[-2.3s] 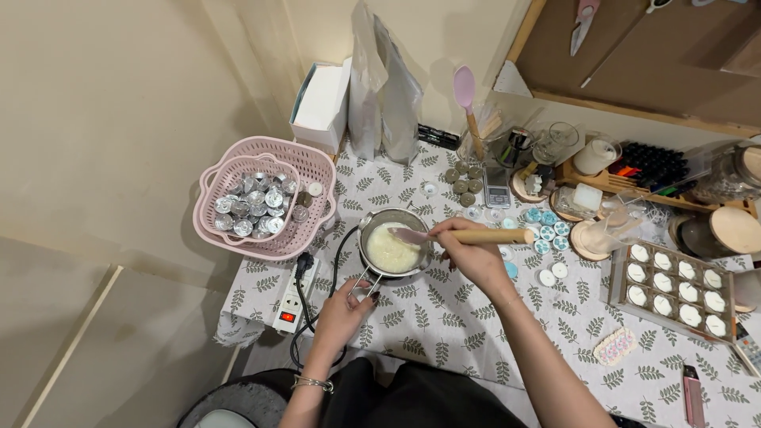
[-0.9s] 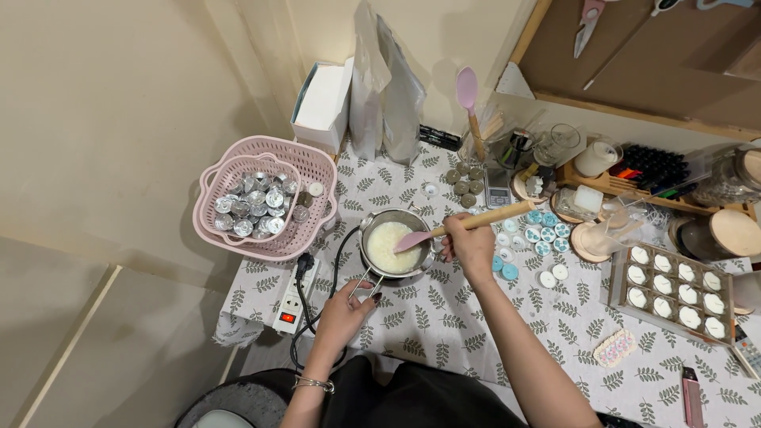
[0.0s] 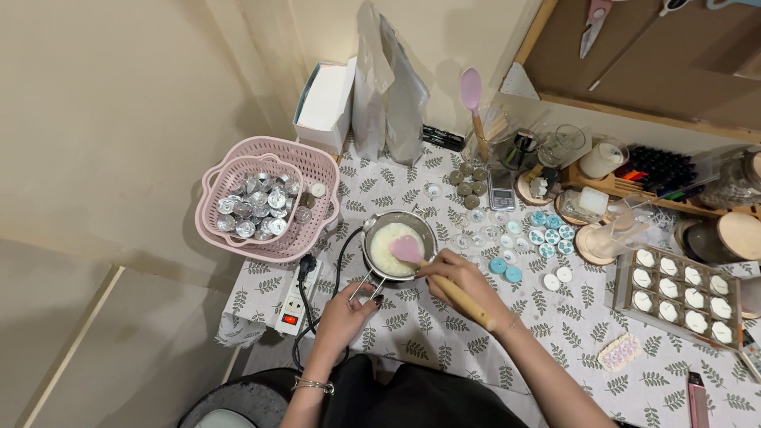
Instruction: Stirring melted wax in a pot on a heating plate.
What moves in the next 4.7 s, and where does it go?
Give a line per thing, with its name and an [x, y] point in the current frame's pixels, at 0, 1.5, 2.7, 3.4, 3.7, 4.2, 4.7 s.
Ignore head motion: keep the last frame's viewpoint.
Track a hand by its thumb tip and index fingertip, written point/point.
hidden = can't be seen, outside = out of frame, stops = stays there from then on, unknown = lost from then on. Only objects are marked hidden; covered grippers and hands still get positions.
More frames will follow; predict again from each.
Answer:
pink silicone spatula with wooden handle: [445, 284] [456, 261] [466, 235] [364, 217] [333, 212] [295, 224] [312, 227]
left hand: [374, 305]/[372, 293] [374, 305]/[373, 292] [368, 305]/[344, 267] [360, 225]/[357, 201] [326, 216]/[323, 202] [275, 229]/[266, 217] [293, 230]/[288, 219]
right hand: [429, 283]/[421, 276] [439, 257]/[432, 253] [445, 239]/[441, 234] [402, 243]/[396, 225] [455, 288]/[456, 275] [407, 296]/[428, 259] [401, 291]/[424, 262]

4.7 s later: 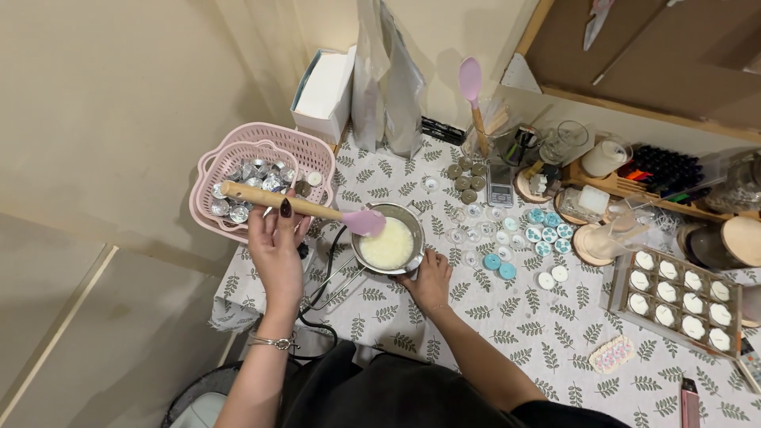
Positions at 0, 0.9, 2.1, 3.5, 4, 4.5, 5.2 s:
pink silicone spatula with wooden handle: [303, 207] [303, 209] [398, 222] [438, 245] [427, 255] [407, 270] [416, 265]
left hand: [284, 207]/[280, 198] [285, 211]/[284, 203] [389, 239]/[383, 200] [370, 290]/[364, 293] [368, 289]/[360, 293] stops
right hand: [395, 279]/[420, 252] [400, 276]/[422, 253] [405, 244]/[396, 228] [419, 240]/[420, 242] [416, 242]/[420, 247] [396, 257]/[403, 260] [406, 251]/[412, 252]

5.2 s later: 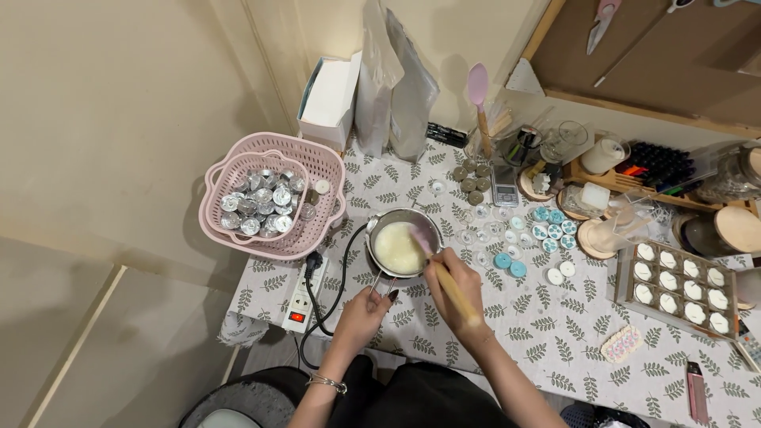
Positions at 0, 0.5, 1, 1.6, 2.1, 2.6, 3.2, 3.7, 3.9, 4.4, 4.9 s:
pink silicone spatula with wooden handle: [444, 275] [443, 262] [447, 252] [461, 237] [460, 232] [493, 252] [454, 279] [449, 254] [447, 259] [452, 267] [443, 207]
right hand: [433, 261]/[438, 262] [426, 255]/[425, 254] [434, 243]/[434, 246] [448, 231]/[446, 232] [439, 239]/[435, 238] [477, 241]/[471, 242] [442, 263]/[439, 257] [436, 249]/[427, 247] [431, 255]/[420, 256] [436, 267]/[433, 272] [426, 222]/[422, 219]

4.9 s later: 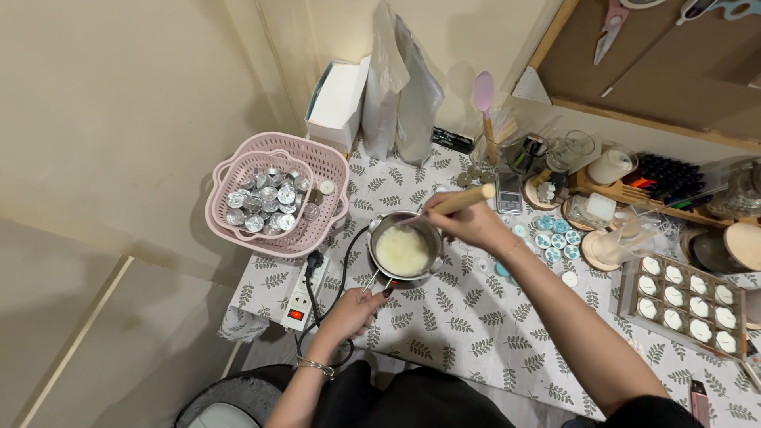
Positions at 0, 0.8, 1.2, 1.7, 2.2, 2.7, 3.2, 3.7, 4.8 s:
pink silicone spatula with wooden handle: [444, 208] [453, 270] [470, 273] [450, 261] [454, 264] [446, 255] [454, 259] [441, 243] [443, 246]
right hand: [426, 222]/[423, 219] [439, 260]/[437, 256] [446, 268]/[442, 259] [431, 260]/[426, 254] [437, 262]/[431, 256] [429, 258]/[424, 255] [438, 259]/[431, 258] [424, 243]/[421, 242] [428, 245]/[423, 247]

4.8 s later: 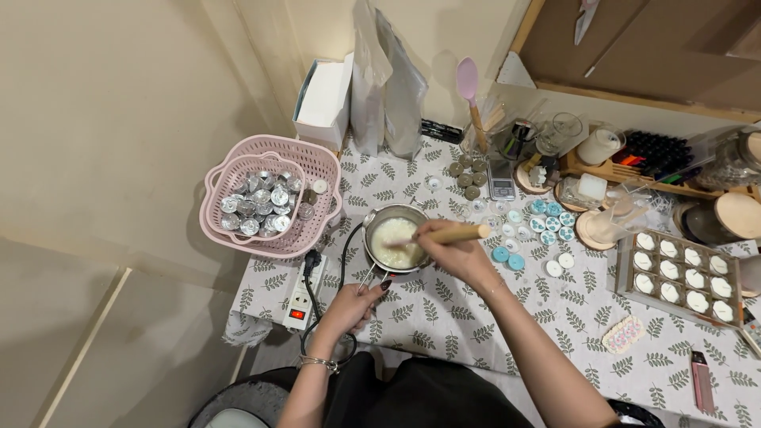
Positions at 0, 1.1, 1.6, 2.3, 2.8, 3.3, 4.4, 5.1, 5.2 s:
pink silicone spatula with wooden handle: [436, 237] [472, 221] [441, 222] [475, 235] [447, 221] [433, 279] [458, 226] stops
right hand: [421, 237]/[417, 240] [450, 220]/[441, 225] [422, 222]/[415, 224] [449, 228]/[445, 230] [435, 214]/[430, 212] [417, 279]/[410, 274] [436, 226]/[436, 231] [433, 221]/[432, 225] [436, 221]/[438, 224]

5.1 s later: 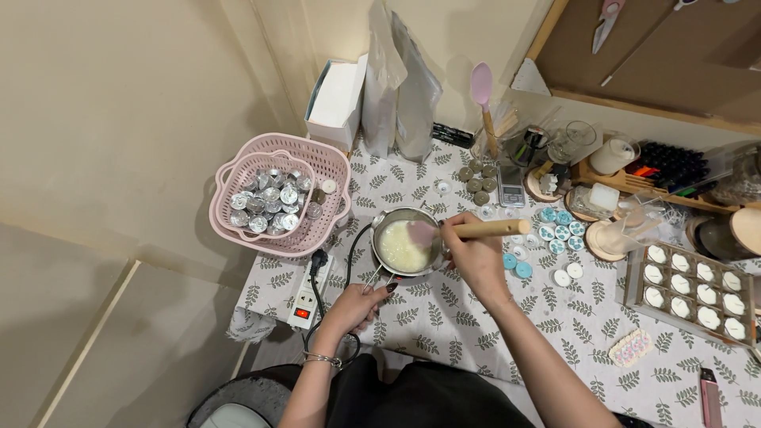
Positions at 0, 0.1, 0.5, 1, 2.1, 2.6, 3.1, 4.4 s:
pink silicone spatula with wooden handle: [468, 231] [469, 232] [462, 242] [454, 238] [446, 243] [442, 228] [449, 237] [450, 245]
left hand: [386, 288]/[373, 308] [386, 289]/[373, 309] [387, 289]/[374, 310] [388, 289]/[373, 309] [389, 288]/[371, 309] [387, 287]/[370, 307] [388, 286]/[370, 308] [380, 294]/[366, 283]
right hand: [444, 227]/[444, 231] [448, 227]/[450, 230] [441, 241]/[438, 244] [436, 239]/[431, 242] [431, 243]/[426, 245] [428, 233]/[426, 237] [431, 242]/[429, 248] [432, 246]/[429, 249]

